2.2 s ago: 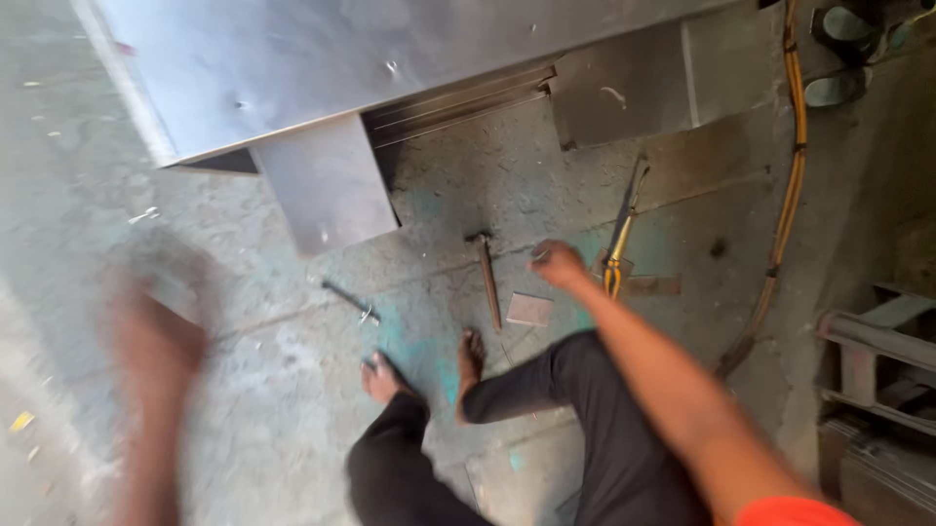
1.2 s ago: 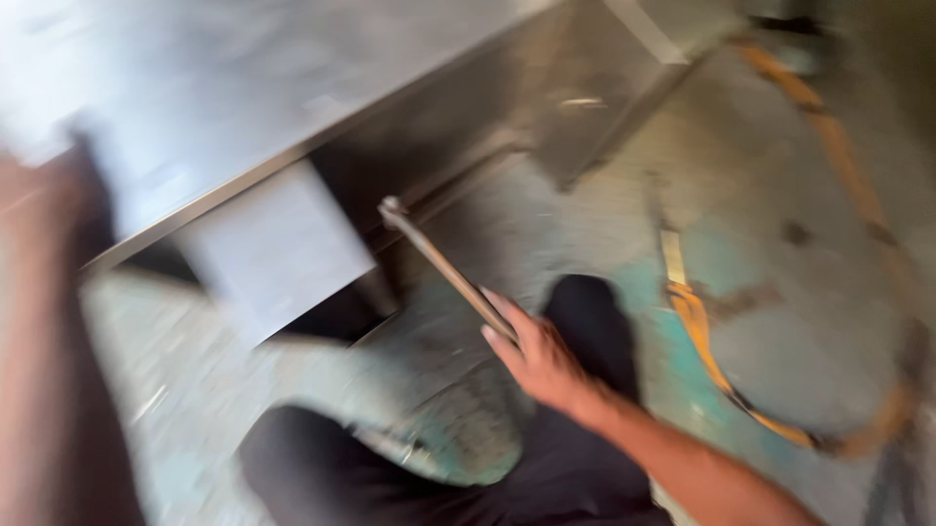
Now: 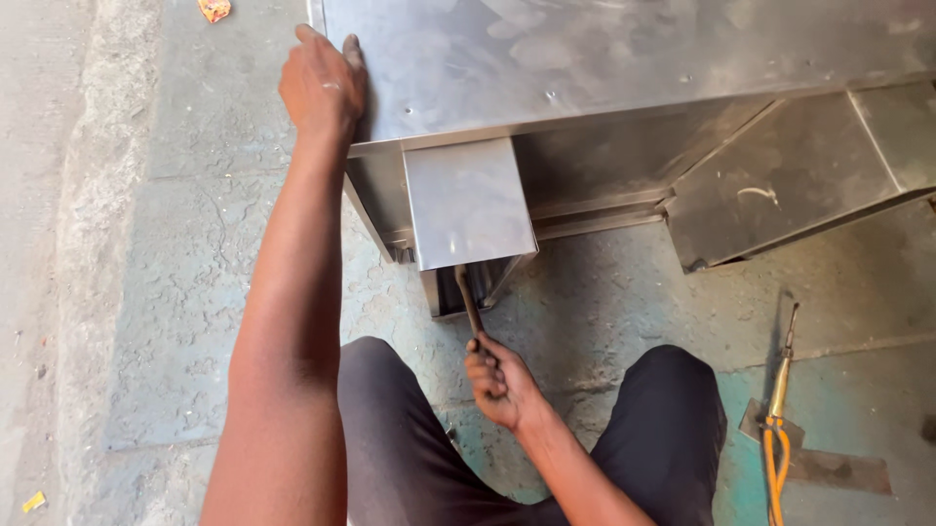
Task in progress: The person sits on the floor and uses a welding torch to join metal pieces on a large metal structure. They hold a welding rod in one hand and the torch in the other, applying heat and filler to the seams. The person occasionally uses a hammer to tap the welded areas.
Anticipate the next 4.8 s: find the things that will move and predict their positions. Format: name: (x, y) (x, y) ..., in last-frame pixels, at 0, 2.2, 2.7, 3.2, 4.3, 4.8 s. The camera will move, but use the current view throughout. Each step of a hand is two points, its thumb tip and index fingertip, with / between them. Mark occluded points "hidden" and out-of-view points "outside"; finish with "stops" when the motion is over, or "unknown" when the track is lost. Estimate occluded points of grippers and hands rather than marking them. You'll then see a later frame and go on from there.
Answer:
wooden-handled hammer: (474, 319) (918, 424) (715, 234) (690, 223) (700, 228) (722, 223)
right hand: (479, 332)/(474, 340) (917, 470)/(903, 459) (730, 262)/(731, 279) (723, 235)/(718, 220) (733, 230)/(737, 250) (769, 219)/(771, 249)

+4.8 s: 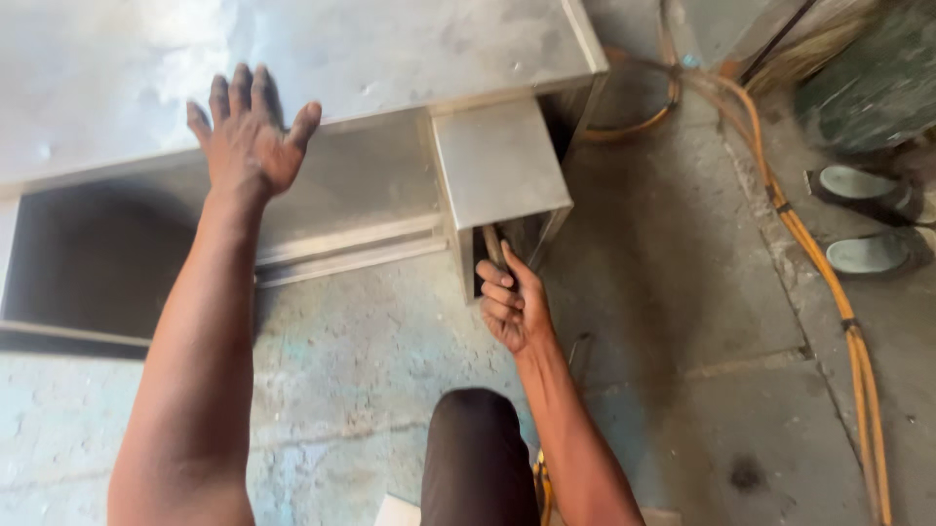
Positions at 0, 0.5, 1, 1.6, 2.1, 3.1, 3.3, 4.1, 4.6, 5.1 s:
wooden-handled hammer: (494, 251) (536, 341) (250, 511) stops
gas welding torch with orange hoses: (575, 358) (575, 358) (575, 358) outside outside (483, 504) (475, 507) (408, 516) outside (235, 510)
small shiny rectangular metal plate: (398, 513) (398, 513) (398, 513) outside (542, 521) hidden hidden (200, 512) stops
metal tube spark lighter: hidden hidden (268, 514) (268, 514) (268, 514) (268, 514) (268, 514) outside outside outside
right hand: (510, 244)/(508, 279) (562, 384)/(563, 423) (578, 452)/(599, 438) (699, 523)/outside (662, 516)/(684, 525) (544, 519)/(576, 496) (543, 521)/(577, 515) (498, 510)/(526, 493) outside/(328, 518) outside/(336, 515)

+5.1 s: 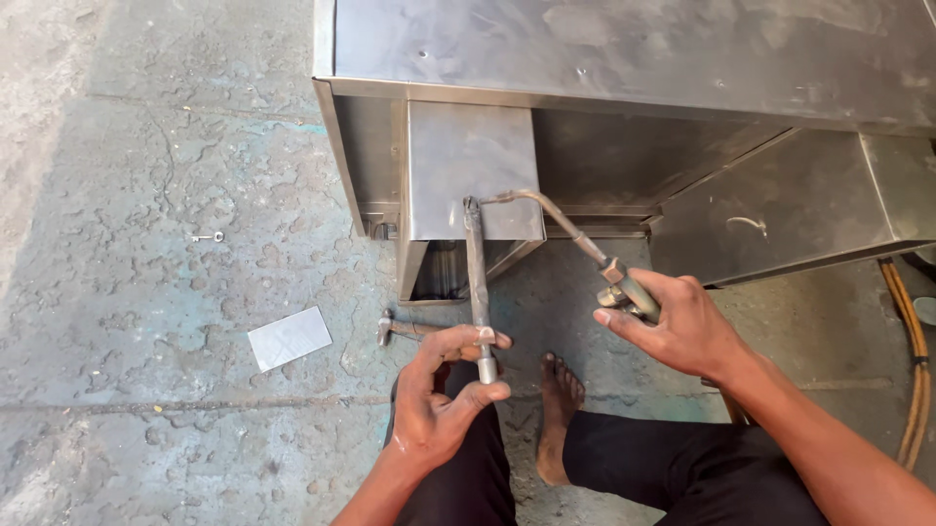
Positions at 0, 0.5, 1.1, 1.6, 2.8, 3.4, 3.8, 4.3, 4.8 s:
gas welding torch with orange hoses: (614, 273) (649, 233) (701, 224) (712, 206) (665, 248) (666, 250) (700, 236) (662, 247) (647, 315)
metal tube spark lighter: (478, 289) (297, 366) (321, 384) (339, 397) stops
left hand: (505, 385)/(483, 332) (368, 404)/(327, 386) (336, 349)/(282, 335) (449, 330)/(436, 340) (663, 256)/(667, 249) (550, 286)/(539, 273) (503, 260)/(394, 260) (489, 270)/(389, 276) (492, 254)/(392, 262)
right hand: (602, 317)/(626, 311) (625, 282)/(641, 270) (684, 252)/(681, 249) (696, 229)/(692, 223) (668, 263)/(651, 226) (649, 268)/(640, 260) (679, 253)/(671, 249) (647, 268)/(640, 254) (634, 333)/(635, 327)

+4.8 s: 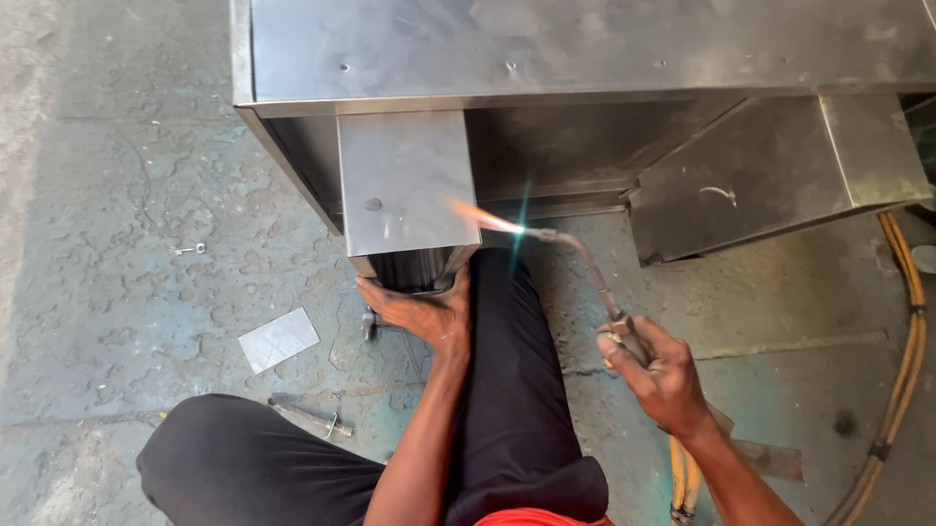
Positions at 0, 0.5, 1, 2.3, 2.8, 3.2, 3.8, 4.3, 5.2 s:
gas welding torch with orange hoses: (620, 324) (590, 340) (585, 341) (640, 320) (721, 275) (692, 264) (606, 259) (584, 259) (564, 251)
thin copper-coloured welding rod: hidden hidden hidden hidden (417, 361) (350, 396) (283, 332) (114, 170) (221, 217)
left hand: (466, 264)/(362, 281) (463, 266)/(360, 282) (471, 264)/(360, 287) (465, 266)/(364, 282) (394, 337)/(379, 347) (284, 360)/(237, 351) outside (229, 155)/(237, 146) (332, 165)/(336, 155)
right hand: (606, 344)/(609, 336) (576, 354)/(585, 347) (573, 355)/(579, 348) (622, 338)/(627, 326) (687, 294)/(693, 287) (670, 287)/(674, 274) (592, 278)/(593, 267) (564, 280)/(574, 267) (553, 270)/(561, 262)

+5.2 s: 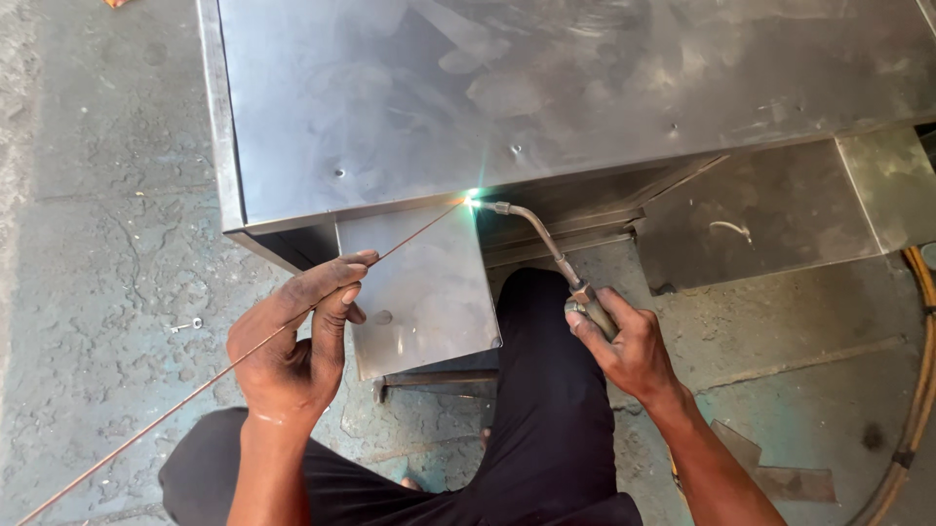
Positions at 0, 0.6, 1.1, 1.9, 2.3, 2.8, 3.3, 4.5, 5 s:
thin copper-coloured welding rod: (241, 359) (261, 355) (264, 356) (246, 370) (251, 364) (252, 364) (259, 368) stops
right hand: (572, 316)/(579, 305) (569, 313)/(576, 303) (566, 312)/(573, 305) (566, 312)/(570, 302) (564, 311)/(570, 302) (562, 315)/(567, 301) (565, 316)/(567, 301) (551, 328)/(561, 304) (560, 324)/(572, 302)

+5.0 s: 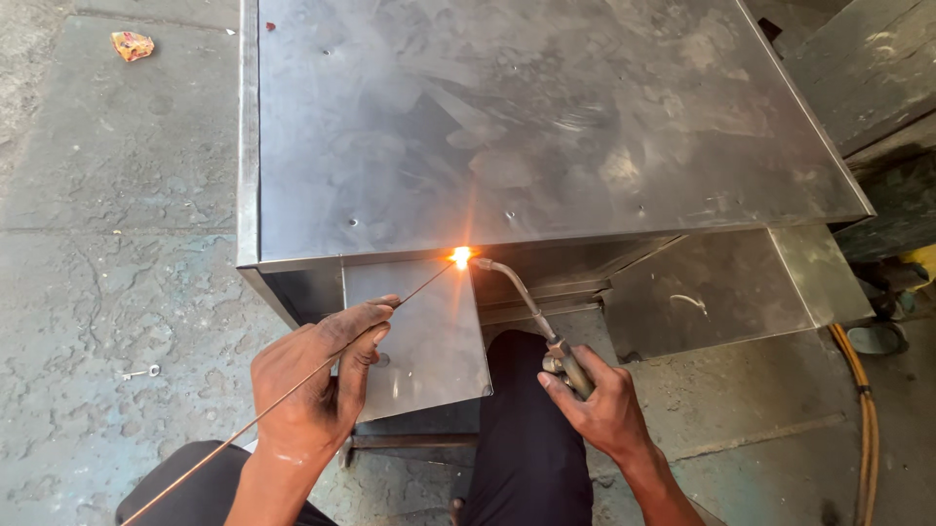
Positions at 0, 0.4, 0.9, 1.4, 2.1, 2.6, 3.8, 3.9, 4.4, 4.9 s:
thin copper-coloured welding rod: (284, 396) (282, 394) (288, 396) (286, 403) (288, 404) (297, 401) (304, 401) stops

